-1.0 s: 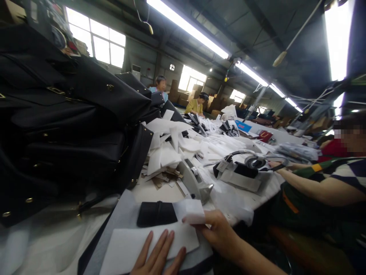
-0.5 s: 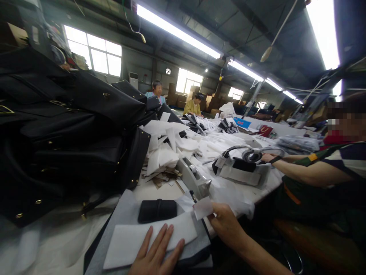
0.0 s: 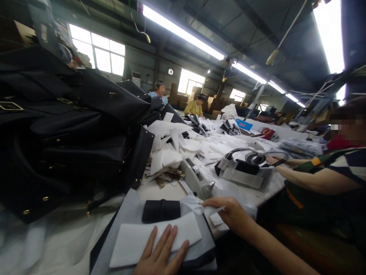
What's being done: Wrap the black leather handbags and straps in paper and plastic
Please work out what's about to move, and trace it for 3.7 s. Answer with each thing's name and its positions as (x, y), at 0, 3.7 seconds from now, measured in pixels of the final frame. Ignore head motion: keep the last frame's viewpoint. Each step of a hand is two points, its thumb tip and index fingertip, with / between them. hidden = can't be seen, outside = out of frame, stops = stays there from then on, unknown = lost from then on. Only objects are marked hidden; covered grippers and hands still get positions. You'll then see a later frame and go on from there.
right hand: (215, 210)/(201, 207) (208, 221)/(197, 202)

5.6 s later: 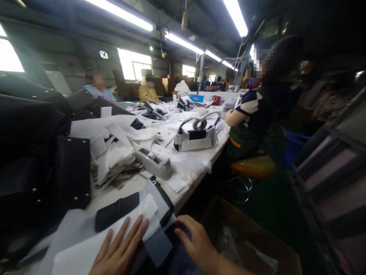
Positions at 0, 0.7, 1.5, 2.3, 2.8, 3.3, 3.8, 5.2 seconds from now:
black handbag covered in tissue paper and white foam: (112, 233) (103, 233) (89, 232) (85, 228) (109, 229) stops
small white tissue paper strip: (157, 240) (142, 220) (123, 203) (117, 199) (150, 216) (155, 219) (149, 215) (149, 202)
long translucent paper strip: hidden hidden (156, 198) (157, 231) (160, 246) stops
left hand: (125, 252)/(147, 229) (137, 238)/(132, 210) (124, 216)/(115, 196) (124, 214)/(112, 195) (127, 232)/(138, 207) (130, 234)/(146, 212) (127, 233)/(143, 210) (129, 233)/(143, 209)
right hand: (175, 229)/(171, 225) (156, 205)/(162, 200) (156, 206)/(156, 205) (147, 233)/(152, 217) (160, 252)/(164, 243) unknown

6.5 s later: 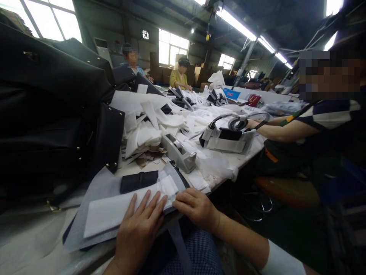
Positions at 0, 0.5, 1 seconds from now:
left hand: (160, 213)/(167, 196) (153, 219)/(172, 206) (157, 221)/(172, 206)
right hand: (178, 206)/(173, 204) (179, 211)/(173, 209) (186, 235)/(176, 233)

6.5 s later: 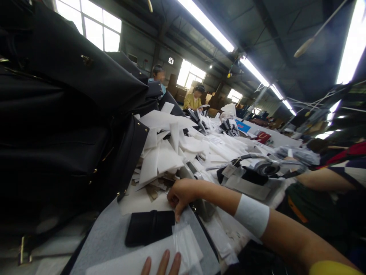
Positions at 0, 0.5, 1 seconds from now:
small white tissue paper strip: (186, 243) (188, 247) (192, 268)
right hand: (177, 220)/(175, 205) (175, 236)/(176, 220) (180, 271)/(173, 227)

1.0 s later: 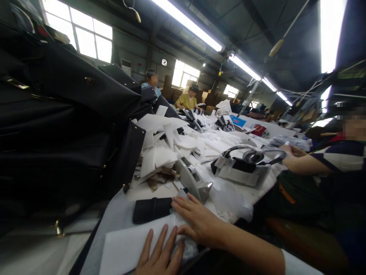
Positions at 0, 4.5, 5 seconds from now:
black handbag covered in tissue paper and white foam: (146, 238) (155, 244) (157, 243)
small white tissue paper strip: (186, 235) (194, 220) (194, 220)
right hand: (176, 237)/(170, 208) outside/(169, 243) (175, 268)/(164, 242)

